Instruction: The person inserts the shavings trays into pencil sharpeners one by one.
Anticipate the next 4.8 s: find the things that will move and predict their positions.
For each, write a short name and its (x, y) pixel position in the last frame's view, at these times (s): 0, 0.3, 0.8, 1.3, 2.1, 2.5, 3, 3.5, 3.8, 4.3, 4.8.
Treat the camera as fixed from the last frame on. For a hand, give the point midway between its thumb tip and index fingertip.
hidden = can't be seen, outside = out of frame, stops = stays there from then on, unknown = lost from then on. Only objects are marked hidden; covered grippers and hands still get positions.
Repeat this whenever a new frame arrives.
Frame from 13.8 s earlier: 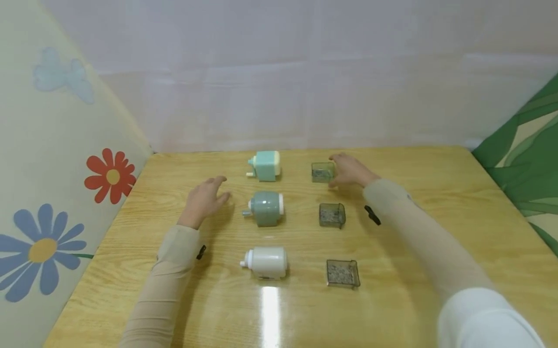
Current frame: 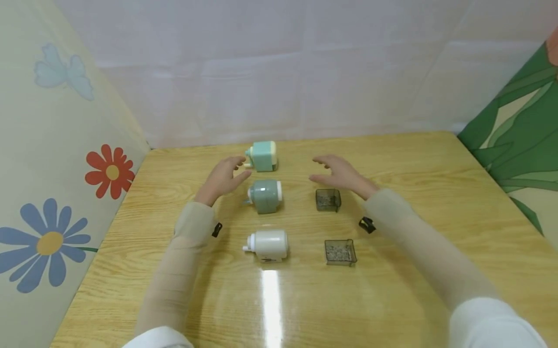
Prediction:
dark gray translucent shavings tray: (328, 200) (328, 200) (328, 200) (328, 200) (328, 200) (327, 199) (324, 199) (318, 199) (315, 199) (311, 199) (308, 199)
left hand: (259, 165) (260, 172) (258, 179) unknown
right hand: (324, 168) (332, 174) (344, 191) (344, 200) (343, 200) (343, 200) (339, 200) (333, 199) (330, 199) (327, 200) (323, 200)

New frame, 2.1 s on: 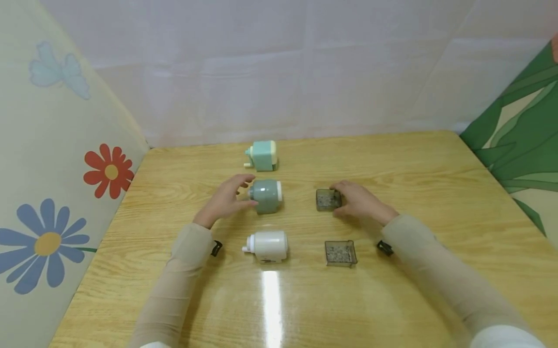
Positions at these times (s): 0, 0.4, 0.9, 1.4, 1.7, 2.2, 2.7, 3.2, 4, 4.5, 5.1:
dark gray translucent shavings tray: (328, 200) (327, 199) (324, 199) (318, 199) (315, 199) (311, 199) (308, 199) (304, 199) (298, 200) (295, 201) (291, 201)
right hand: (344, 201) (343, 200) (339, 200) (333, 200) (330, 200) (327, 200) (323, 200) (319, 199) (313, 199) (309, 201) (305, 201)

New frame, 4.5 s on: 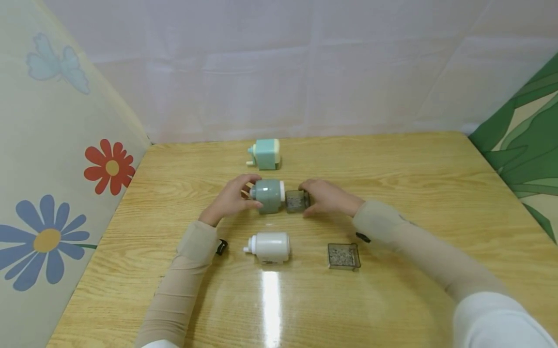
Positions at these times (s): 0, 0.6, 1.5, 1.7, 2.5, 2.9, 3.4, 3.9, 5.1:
dark gray translucent shavings tray: (298, 201) (294, 202) (291, 201) (291, 201) (290, 201) (288, 201) stops
right hand: (312, 202) (309, 202) (304, 201) (304, 201) (299, 200) (296, 200) (297, 198) (297, 200) (293, 201)

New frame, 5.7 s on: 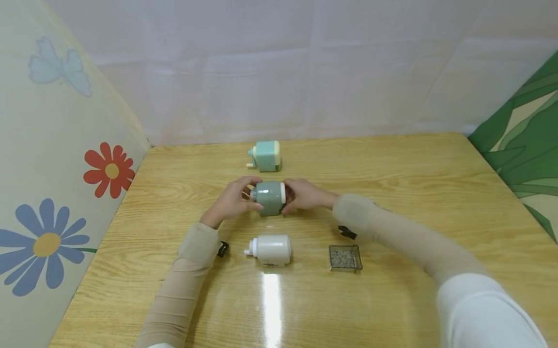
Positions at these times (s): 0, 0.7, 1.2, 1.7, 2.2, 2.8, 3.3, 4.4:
left hand: (275, 194) (274, 194) (270, 189) (258, 190) (258, 201) (257, 209) (261, 212) (270, 242)
right hand: (292, 203) (291, 203) (305, 195) (324, 200) (342, 212) (360, 233) (369, 256) (366, 261)

